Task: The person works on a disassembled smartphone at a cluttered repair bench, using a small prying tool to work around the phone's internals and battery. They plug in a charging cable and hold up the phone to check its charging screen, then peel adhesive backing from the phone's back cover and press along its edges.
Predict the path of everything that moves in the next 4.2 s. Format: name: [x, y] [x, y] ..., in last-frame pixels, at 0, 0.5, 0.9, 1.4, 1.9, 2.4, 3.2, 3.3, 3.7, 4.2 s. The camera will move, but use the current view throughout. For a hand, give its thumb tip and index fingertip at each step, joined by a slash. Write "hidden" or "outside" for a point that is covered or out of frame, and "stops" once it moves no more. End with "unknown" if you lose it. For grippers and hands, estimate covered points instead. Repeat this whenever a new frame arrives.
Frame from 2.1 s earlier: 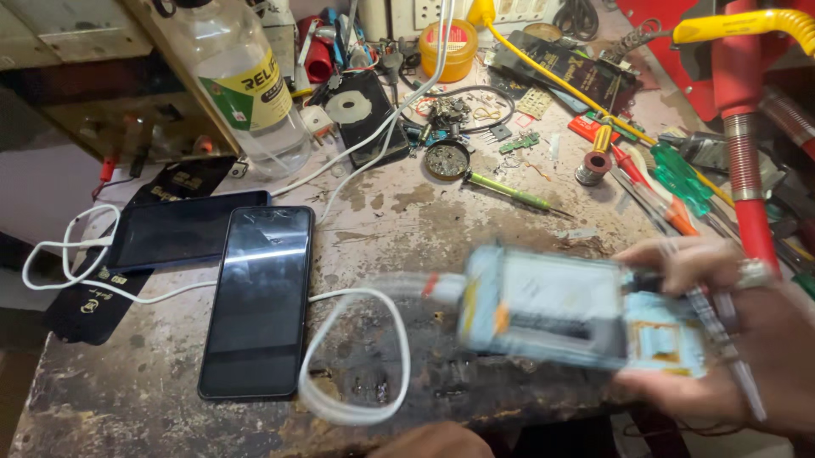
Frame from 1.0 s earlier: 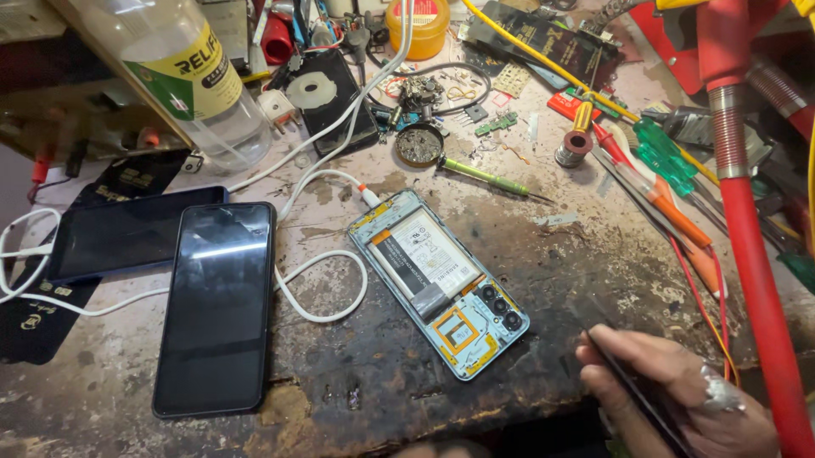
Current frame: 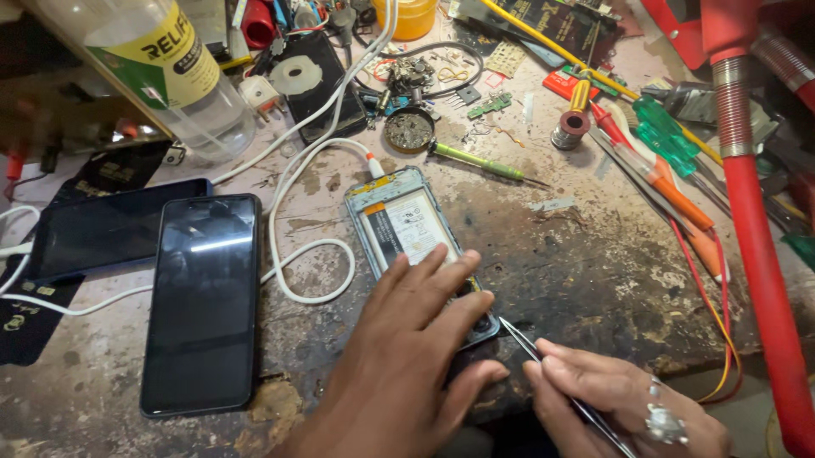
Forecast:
light blue smartphone with exposed battery: [414, 244] [424, 222] [418, 247] [442, 226] [530, 299] [429, 217] [416, 233] [416, 231] [413, 233] [409, 234]
black metal tweezers: [567, 392] [561, 372] [537, 358] [625, 359] [724, 354] [585, 367] [579, 376] stops
left hand: [482, 372]/[475, 302] [494, 334]/[496, 292] [485, 357]/[494, 310] [533, 328]/[526, 275] [598, 239]/[571, 236] [497, 349]/[493, 285] [493, 347]/[493, 290] [493, 350]/[495, 299] [489, 347]/[491, 290] [485, 352]/[490, 298]
right hand: [536, 373]/[550, 359] [523, 357]/[535, 351] [510, 344]/[531, 353] [554, 325]/[579, 322] [651, 315]/[682, 324] [536, 339]/[560, 341] [532, 353]/[547, 351] [528, 350]/[544, 347] [526, 348]/[543, 348] [523, 341]/[546, 347]

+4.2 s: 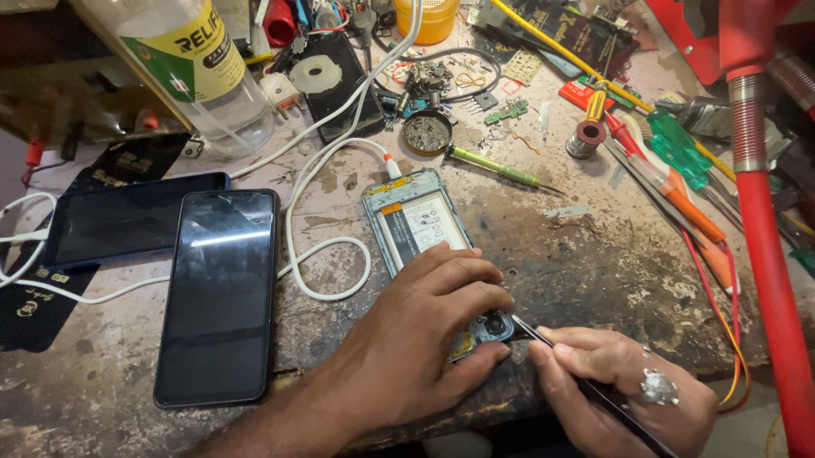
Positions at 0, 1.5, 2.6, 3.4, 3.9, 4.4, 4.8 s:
light blue smartphone with exposed battery: [423, 237] [416, 237] [407, 226] [436, 270] [407, 216] [447, 277] [445, 270]
black metal tweezers: [591, 387] [581, 385] [617, 343] [588, 382] [572, 374] [579, 376] [571, 363]
left hand: [496, 357]/[502, 303] [491, 354]/[494, 294] [491, 309]/[491, 304] [425, 179]/[405, 185] [483, 350]/[481, 294] [485, 354]/[474, 236] [481, 350]/[463, 235]
right hand: [534, 346]/[558, 353] [526, 353]/[542, 351] [536, 324]/[545, 313] [519, 342]/[530, 335] [514, 339]/[525, 329] [518, 338]/[527, 336] [511, 324]/[522, 325]

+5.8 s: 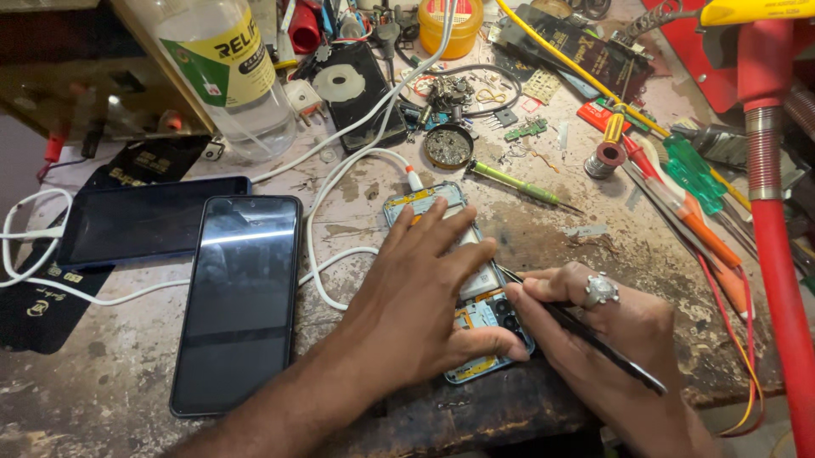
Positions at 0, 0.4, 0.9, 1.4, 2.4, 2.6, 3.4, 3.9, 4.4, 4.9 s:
light blue smartphone with exposed battery: [479, 288] [473, 292] [466, 326] [466, 326] [461, 316] [462, 325] [447, 295] [456, 311] [458, 325] [449, 304]
black metal tweezers: [578, 328] [561, 320] [573, 281] [591, 287] [539, 304] [540, 302] [621, 287] [559, 330] [542, 323] [620, 253]
left hand: [518, 360]/[488, 243] [514, 368]/[488, 253] [489, 266]/[476, 249] [478, 222]/[460, 223] [450, 265]/[473, 244] [450, 260]/[472, 247] [462, 164]/[451, 167] [442, 262]/[470, 257] [454, 257]/[470, 258] [485, 220]/[479, 204]
right hand: [514, 295]/[540, 291] [498, 287]/[519, 279] [503, 263]/[513, 251] [509, 267]/[522, 259] [474, 270]/[499, 268] [474, 267]/[498, 262] [552, 253]/[558, 248] [511, 301]/[516, 284] [493, 294]/[511, 282] [574, 230]/[570, 227]

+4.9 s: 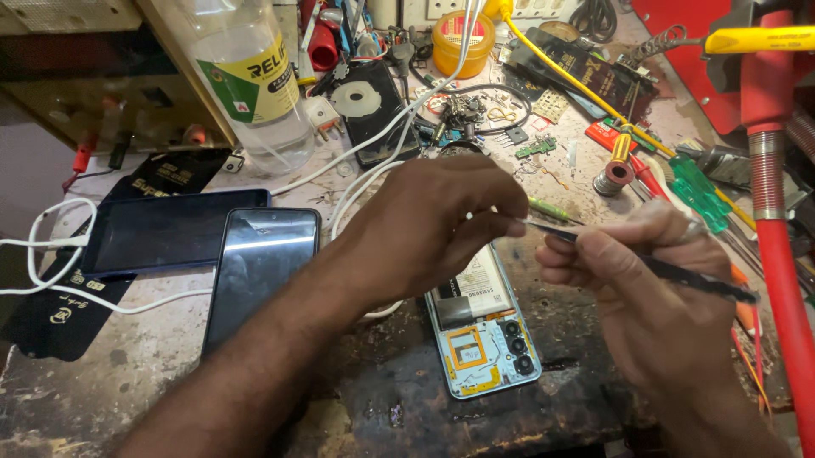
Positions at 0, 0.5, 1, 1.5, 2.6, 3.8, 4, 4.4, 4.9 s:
black metal tweezers: [643, 262] [584, 311] [564, 303] [571, 307] [579, 304] [569, 292] [572, 297] [554, 298] [573, 296]
left hand: [520, 230]/[514, 215] [506, 260]/[499, 189] [490, 296]/[485, 246] [494, 298]/[481, 235] [500, 295]/[490, 217] [501, 281]/[490, 241] [507, 276]/[492, 218] [503, 277]/[487, 239] [501, 279]/[486, 213]
right hand: [599, 240]/[596, 237] [533, 287]/[536, 276] [517, 279]/[534, 275] [524, 283]/[533, 279] [529, 276]/[539, 271] [523, 271]/[534, 262] [524, 274]/[534, 271] [514, 277]/[530, 274] [523, 274]/[533, 270]

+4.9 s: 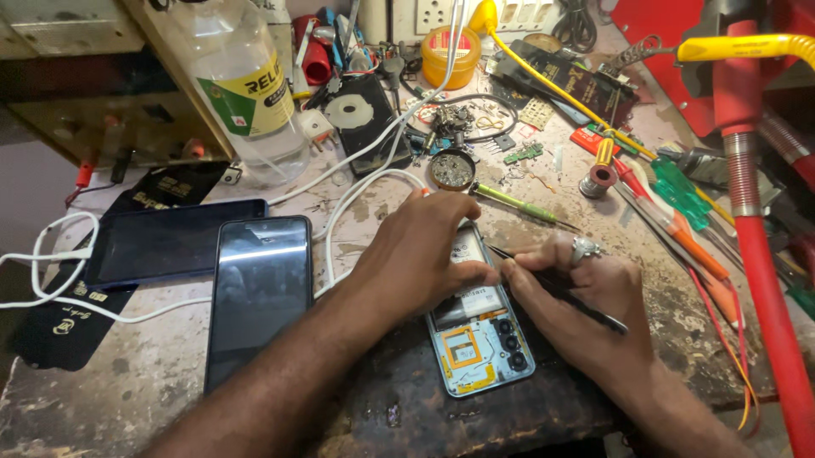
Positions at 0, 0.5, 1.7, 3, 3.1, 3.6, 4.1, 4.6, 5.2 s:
black metal tweezers: [560, 291] [540, 276] [526, 267] [530, 267] [534, 265] [542, 278] [539, 276] [570, 247] [578, 261]
left hand: [491, 277]/[475, 214] [489, 278]/[474, 212] [479, 277]/[467, 230] [486, 273]/[473, 197] [482, 272]/[463, 188] [490, 280]/[479, 200] [484, 278]/[477, 232] [500, 218]/[481, 200] [396, 273]/[347, 285]
right hand: [512, 272]/[522, 268] [500, 256]/[517, 268] [488, 245]/[493, 238] [492, 247]/[500, 249] [491, 245]/[503, 249] [501, 263]/[509, 260] [500, 258]/[505, 253] [520, 224]/[525, 224] [520, 255]/[524, 247]

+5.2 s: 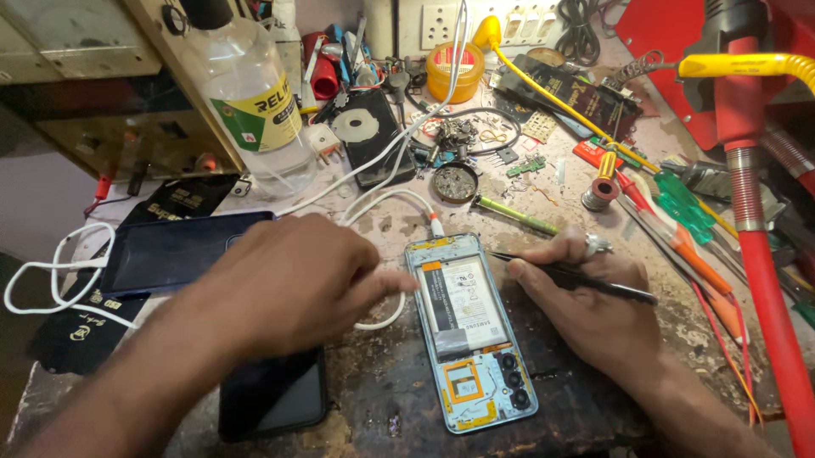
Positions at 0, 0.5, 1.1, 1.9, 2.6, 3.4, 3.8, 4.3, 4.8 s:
black metal tweezers: [576, 277] [557, 289] [554, 289] [548, 294] [546, 291] [548, 297] [556, 288] [636, 339] [528, 379]
left hand: [394, 288]/[346, 300] [484, 294]/[478, 241] [481, 294]/[472, 241] [482, 295]/[472, 238] [481, 295]/[480, 240] [482, 296]/[472, 238] [473, 258]/[478, 235] [494, 241]/[473, 238] [482, 238]/[473, 222]
right hand: [518, 271]/[522, 262] [503, 271]/[521, 264] [502, 273]/[520, 267] [500, 274]/[524, 270] [498, 271]/[514, 263] [501, 273]/[519, 269] [508, 268]/[523, 264] [576, 274]/[555, 258] [482, 387]/[503, 333]

